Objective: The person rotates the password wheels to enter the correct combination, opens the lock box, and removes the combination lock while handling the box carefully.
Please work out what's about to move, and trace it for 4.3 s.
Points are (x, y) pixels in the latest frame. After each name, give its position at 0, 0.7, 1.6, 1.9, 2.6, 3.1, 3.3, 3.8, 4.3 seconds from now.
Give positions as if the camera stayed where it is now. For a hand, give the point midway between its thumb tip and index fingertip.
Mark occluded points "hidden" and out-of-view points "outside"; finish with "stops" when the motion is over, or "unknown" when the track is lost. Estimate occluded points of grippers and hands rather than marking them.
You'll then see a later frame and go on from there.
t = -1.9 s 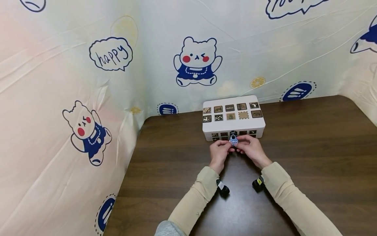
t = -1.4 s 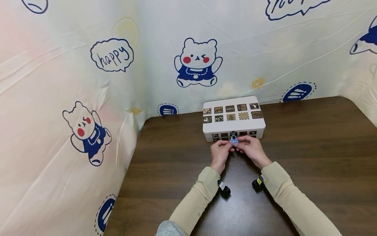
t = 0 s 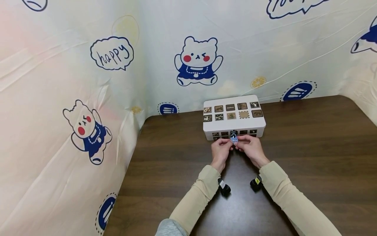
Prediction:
small blue combination padlock: (234, 138) (233, 138) (233, 137) (235, 138) (240, 141) (242, 143) (244, 143) (254, 144) (263, 145)
left hand: (227, 141) (225, 138) (225, 135) (226, 136) (233, 142) (235, 144) (237, 144) (248, 146) (257, 146)
right hand: (230, 141) (228, 140) (228, 140) (230, 140) (236, 141) (239, 143) (241, 144) (251, 144) (260, 145)

